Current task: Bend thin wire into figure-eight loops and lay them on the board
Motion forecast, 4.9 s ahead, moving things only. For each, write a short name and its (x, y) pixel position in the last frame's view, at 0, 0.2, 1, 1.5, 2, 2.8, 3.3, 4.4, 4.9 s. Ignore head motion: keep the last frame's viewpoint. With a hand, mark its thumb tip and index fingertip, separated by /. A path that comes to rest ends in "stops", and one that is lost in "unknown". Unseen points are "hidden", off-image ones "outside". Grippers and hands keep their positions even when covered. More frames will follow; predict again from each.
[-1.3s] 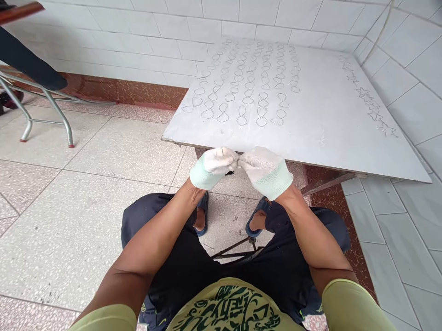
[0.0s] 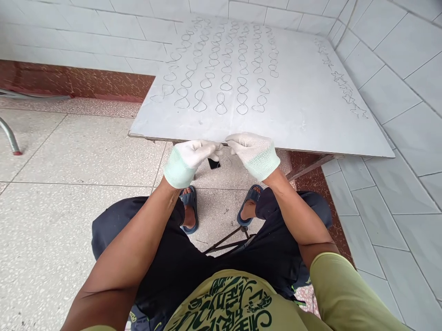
thin metal wire: (224, 145) (222, 145) (223, 145) (216, 146) (212, 147) (213, 148) (219, 143) (217, 151) (217, 148)
left hand: (220, 146)/(219, 153) (222, 151)/(219, 155) (220, 150)/(221, 151) (215, 151)/(216, 163) (209, 144)/(212, 152) unknown
right hand: (228, 139)/(225, 154) (225, 141)/(219, 151) (225, 139)/(217, 146) (220, 143)/(211, 152) (211, 150)/(202, 150) (214, 152)/(205, 149) (221, 142)/(217, 147) (218, 153)/(210, 157) (221, 149)/(218, 157)

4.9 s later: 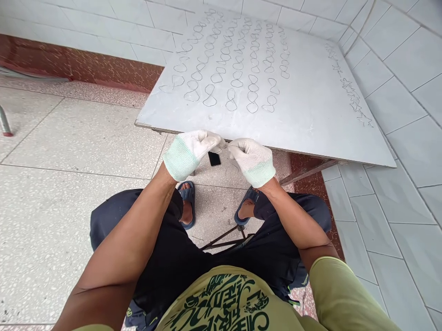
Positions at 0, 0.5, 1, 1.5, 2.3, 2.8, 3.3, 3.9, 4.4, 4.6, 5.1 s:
left hand: (223, 137)/(220, 150) (224, 151)/(223, 158) (222, 149)/(221, 155) (225, 148)/(222, 153) (227, 157)/(222, 160) unknown

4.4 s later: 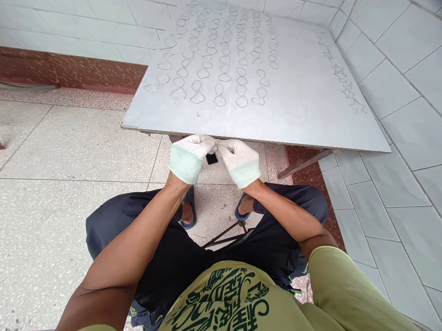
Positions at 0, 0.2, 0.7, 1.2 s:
right hand: (217, 144)/(209, 148) (218, 143)/(212, 148) (223, 141)/(219, 145) (220, 144)/(213, 148)

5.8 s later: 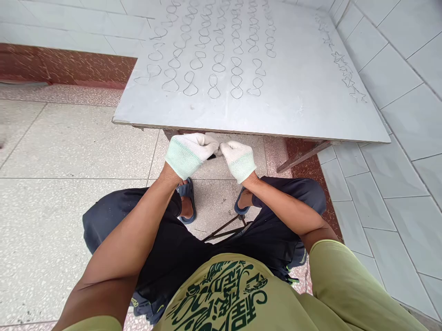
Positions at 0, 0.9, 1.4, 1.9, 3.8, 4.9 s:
right hand: (221, 144)/(225, 158) (217, 144)/(220, 157) (218, 143)/(219, 148) (220, 147)/(221, 153) (228, 147)/(235, 157) (216, 152)/(214, 154)

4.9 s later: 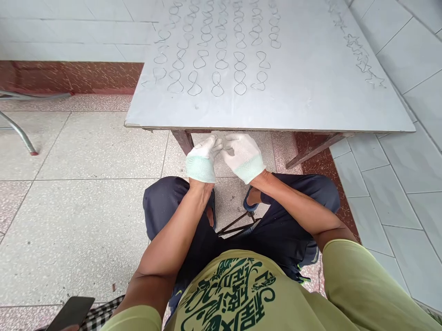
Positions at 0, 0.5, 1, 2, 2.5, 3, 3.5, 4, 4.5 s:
thin metal wire: (222, 144) (226, 150) (223, 154) stops
left hand: (217, 135)/(213, 139) (227, 143)/(220, 150) (223, 151)/(217, 155) (223, 151)/(215, 155) (221, 150)/(217, 153) (221, 156)/(216, 159) (225, 149)/(218, 156) (223, 155)/(218, 156) (223, 156)/(218, 156)
right hand: (222, 149)/(221, 151) (228, 153)/(230, 158) (225, 152)/(232, 163) (219, 159)/(222, 168) (222, 155)/(225, 165) (221, 157)/(226, 167) (225, 156)/(229, 164) (227, 152)/(230, 161) (228, 153)/(230, 160)

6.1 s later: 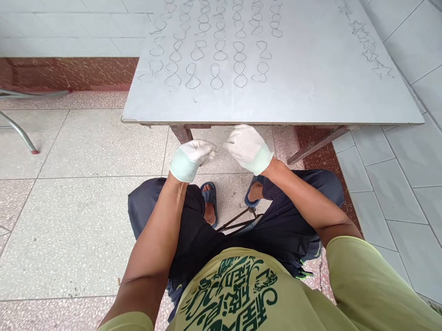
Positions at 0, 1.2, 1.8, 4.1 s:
thin metal wire: (220, 147) (225, 146) (228, 144) (221, 139)
right hand: (229, 148)/(228, 153) (230, 145)/(235, 152) (229, 138)/(230, 149) (228, 145)/(224, 139)

